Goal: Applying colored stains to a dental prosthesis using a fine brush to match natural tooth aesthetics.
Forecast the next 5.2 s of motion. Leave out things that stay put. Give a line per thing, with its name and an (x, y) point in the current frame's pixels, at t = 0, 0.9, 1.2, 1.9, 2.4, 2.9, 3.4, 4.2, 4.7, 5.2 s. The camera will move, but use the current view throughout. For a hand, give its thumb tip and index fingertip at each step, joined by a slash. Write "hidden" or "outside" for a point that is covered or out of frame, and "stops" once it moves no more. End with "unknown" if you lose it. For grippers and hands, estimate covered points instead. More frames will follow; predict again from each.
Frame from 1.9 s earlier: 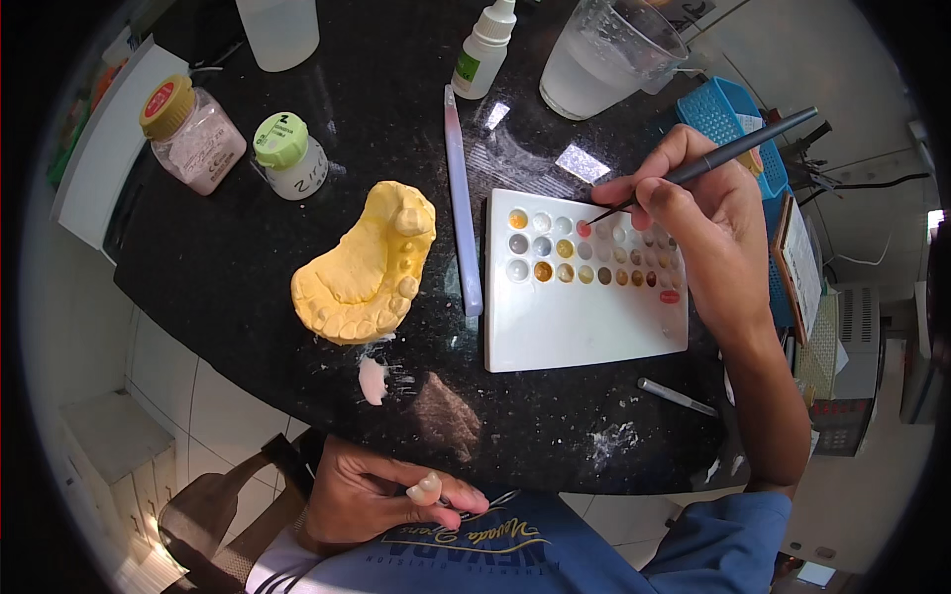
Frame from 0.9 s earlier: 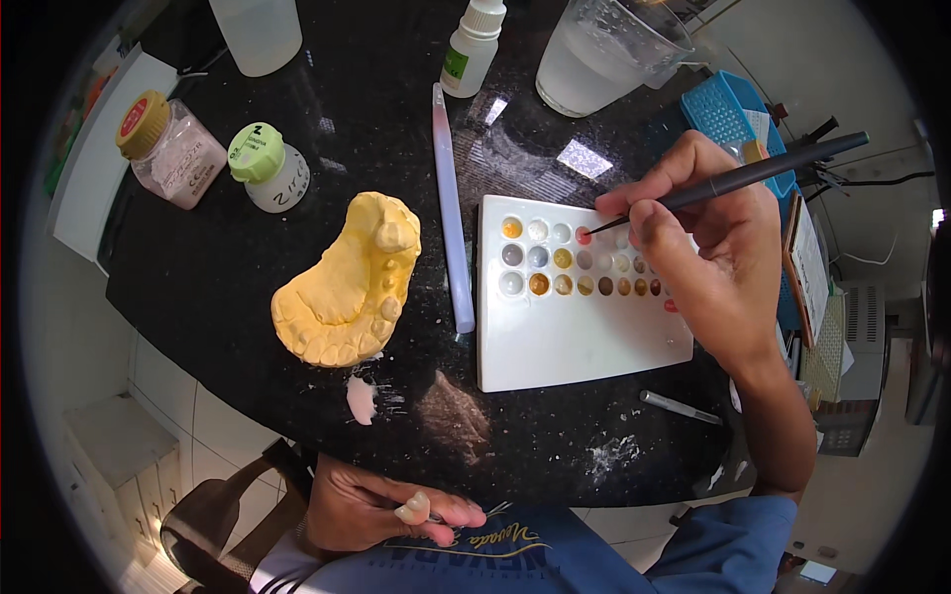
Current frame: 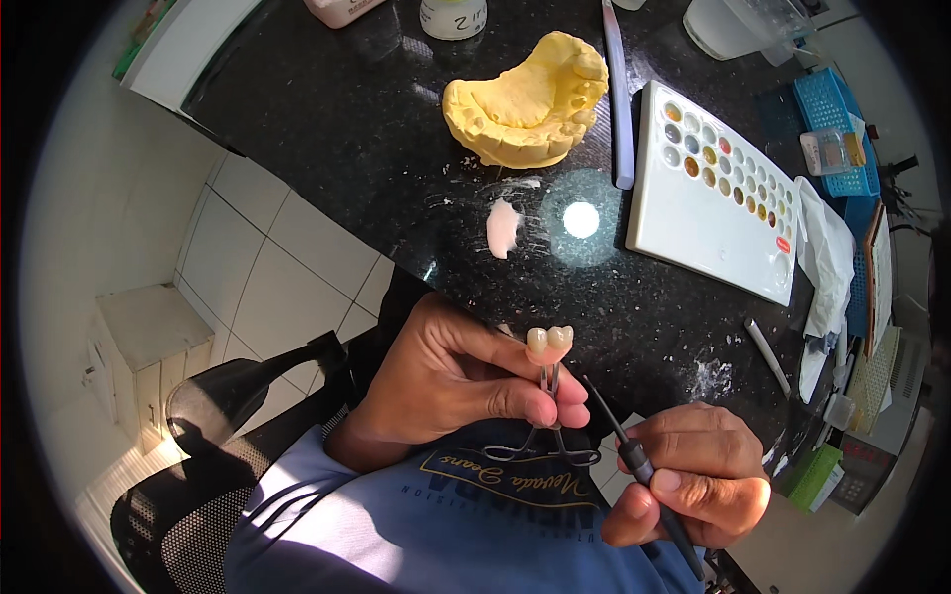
fine black-handled brush: (643, 472) (634, 461) (631, 457) (632, 459) (629, 455) (718, 444) (653, 482) (626, 475) stops
ceramic dental bridge: (548, 345) (554, 347) (551, 345) (551, 349) (547, 349) (554, 359) (558, 364) (556, 369) stops
metal locking forceps: (547, 404) (552, 400) (549, 396) (548, 399) (545, 398) (551, 391) (531, 419) (526, 420) stops
left hand: (544, 415)/(566, 374) (551, 415)/(571, 376) (546, 418)/(569, 376) (543, 416)/(571, 367) (544, 414)/(567, 368) (553, 411)/(568, 373) (563, 405)/(573, 366) stops
right hand: (621, 480)/(668, 473) (608, 466)/(647, 457) (607, 465)/(641, 455) (607, 464)/(646, 456) (608, 467)/(644, 453) (674, 451)/(735, 421) (617, 464)/(674, 455) (575, 473)/(625, 458) (581, 467)/(633, 457) (578, 476)/(634, 455)

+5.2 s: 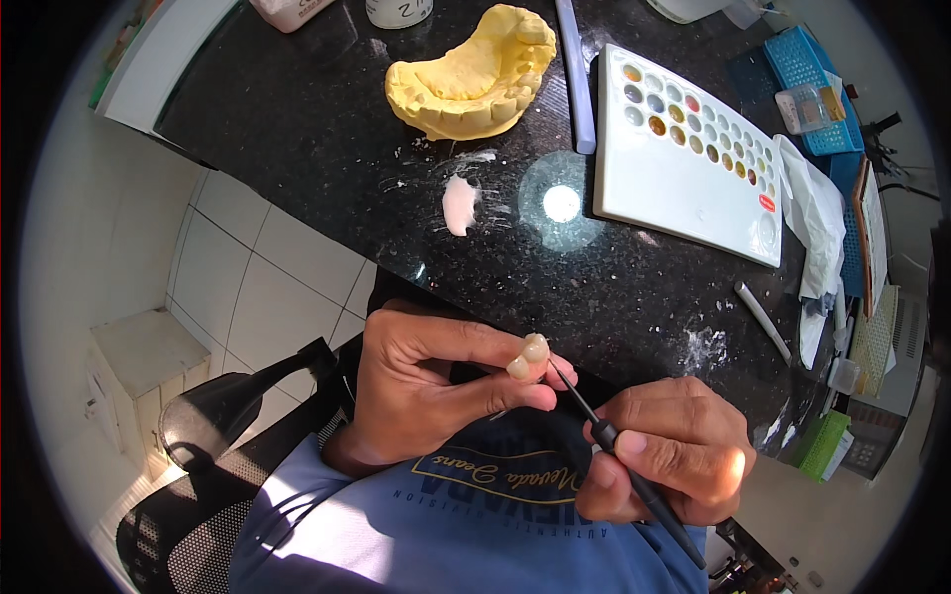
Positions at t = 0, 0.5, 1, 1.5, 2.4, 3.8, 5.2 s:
fine black-handled brush: (621, 456) (648, 456) (719, 454) (868, 337) (804, 96) (654, 453) (652, 451)
ceramic dental bridge: (529, 356) (533, 354) (580, 323) (584, 320) (539, 381) (593, 344) (602, 348)
metal locking forceps: (502, 411) (503, 394) (504, 376) (507, 366) (500, 383) (556, 357) (566, 361)
left hand: (542, 389)/(549, 360) (543, 390)/(552, 355) (545, 378)/(531, 340) (544, 372)/(532, 344) (500, 395)/(502, 350) (516, 369)/(531, 332) (528, 369)/(548, 334)
right hand: (567, 464)/(623, 437) (605, 449)/(658, 434) (678, 459)/(733, 434) (854, 327)/(860, 280) (755, 92)/(754, 100) (627, 451)/(668, 449) (632, 455)/(659, 446)

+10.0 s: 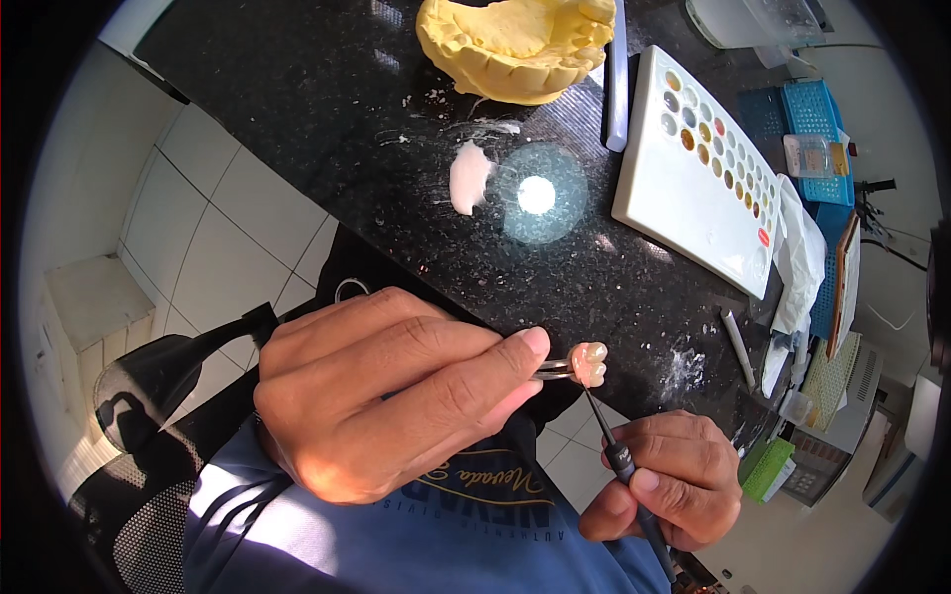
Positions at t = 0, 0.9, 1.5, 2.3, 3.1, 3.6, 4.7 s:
fine black-handled brush: (629, 477) (628, 479) (626, 476) (788, 458) (818, 144) (819, 144) (620, 471)
ceramic dental bridge: (588, 364) (587, 363) (581, 363) (556, 354) (508, 396) (488, 420) (525, 336)
metal locking forceps: (545, 370) (544, 370) (536, 366) (506, 367) (493, 432) (506, 420) (535, 390)
left hand: (506, 381)/(533, 338) (503, 374)/(535, 338) (505, 373)/(526, 333) (512, 385)/(517, 346) (484, 419)/(510, 393) (488, 450)/(515, 425) (536, 401)/(547, 365)
right hand: (604, 480)/(637, 472) (604, 479)/(637, 472) (608, 482)/(643, 474) (757, 491)/(803, 439) (768, 129)/(765, 138) (766, 132)/(761, 139) (581, 480)/(649, 465)

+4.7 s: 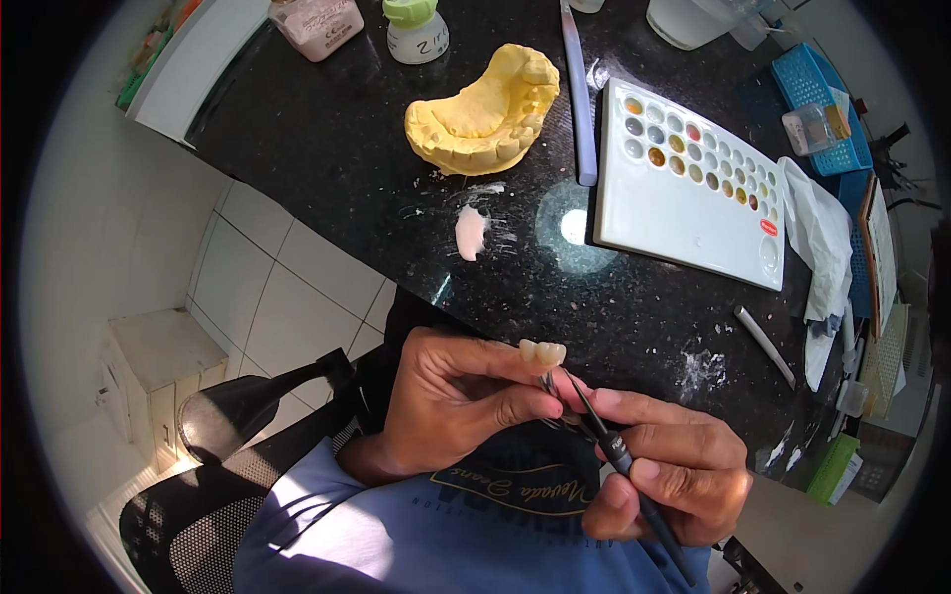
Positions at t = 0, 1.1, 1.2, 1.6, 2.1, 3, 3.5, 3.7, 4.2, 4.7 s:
fine black-handled brush: (626, 468) (621, 462) (644, 469) (878, 297) (783, 115) (633, 464) (608, 458) stops
ceramic dental bridge: (542, 355) (542, 352) (544, 352) (535, 364) (518, 399) (531, 348) stops
metal locking forceps: (554, 401) (554, 399) (557, 399) (555, 417) (553, 423) (546, 399) stops
left hand: (554, 410)/(565, 379) (565, 399)/(566, 383) (564, 402)/(569, 382) (539, 421)/(559, 380) (544, 437)/(551, 420) (540, 418)/(568, 379) (547, 418)/(564, 390) (543, 419)/(560, 386) (543, 421)/(565, 381) (551, 402)/(555, 390)
right hand: (597, 479)/(643, 459) (596, 475)/(641, 456) (607, 483)/(665, 459) (860, 288)/(855, 258) (730, 122)/(718, 131) (604, 488)/(662, 468) (583, 467)/(620, 449) (582, 468)/(622, 446) (579, 470)/(616, 449) (574, 472)/(616, 456)

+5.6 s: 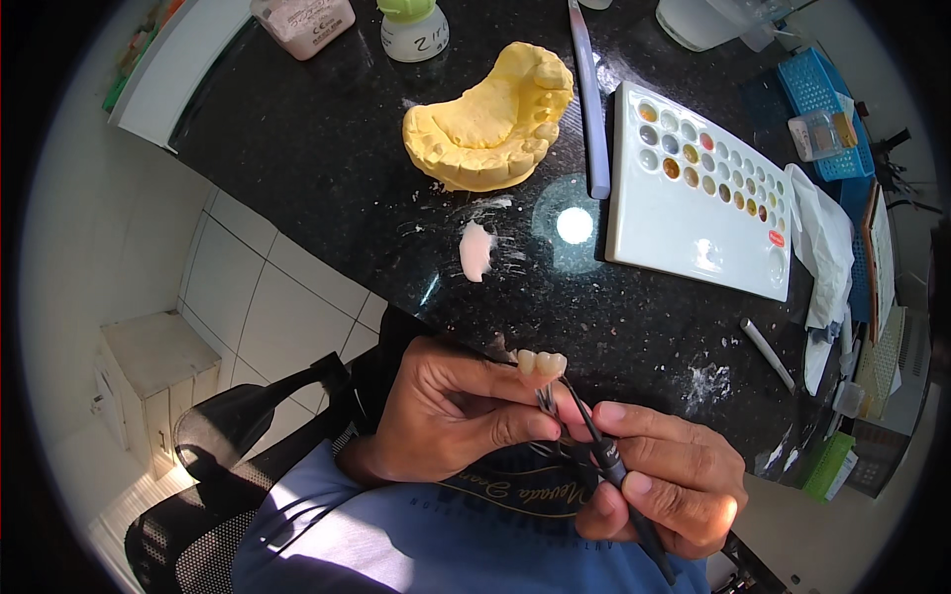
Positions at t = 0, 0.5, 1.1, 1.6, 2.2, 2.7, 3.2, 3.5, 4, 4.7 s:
fine black-handled brush: (617, 474) (618, 473) (639, 483) (626, 483) (642, 490) (625, 489) stops
ceramic dental bridge: (541, 365) (542, 367) (546, 364) (549, 370) (558, 393) stops
left hand: (569, 429)/(567, 414) (568, 428)/(567, 415) (555, 433)/(580, 397) (558, 434)/(581, 383) (563, 420)/(560, 400) (562, 423)/(552, 408) (565, 414)/(546, 421) stops
right hand: (589, 482)/(634, 467) (587, 485)/(632, 464) (601, 495)/(644, 479) (606, 492)/(635, 480) (625, 498)/(656, 490) (608, 496)/(639, 487) stops

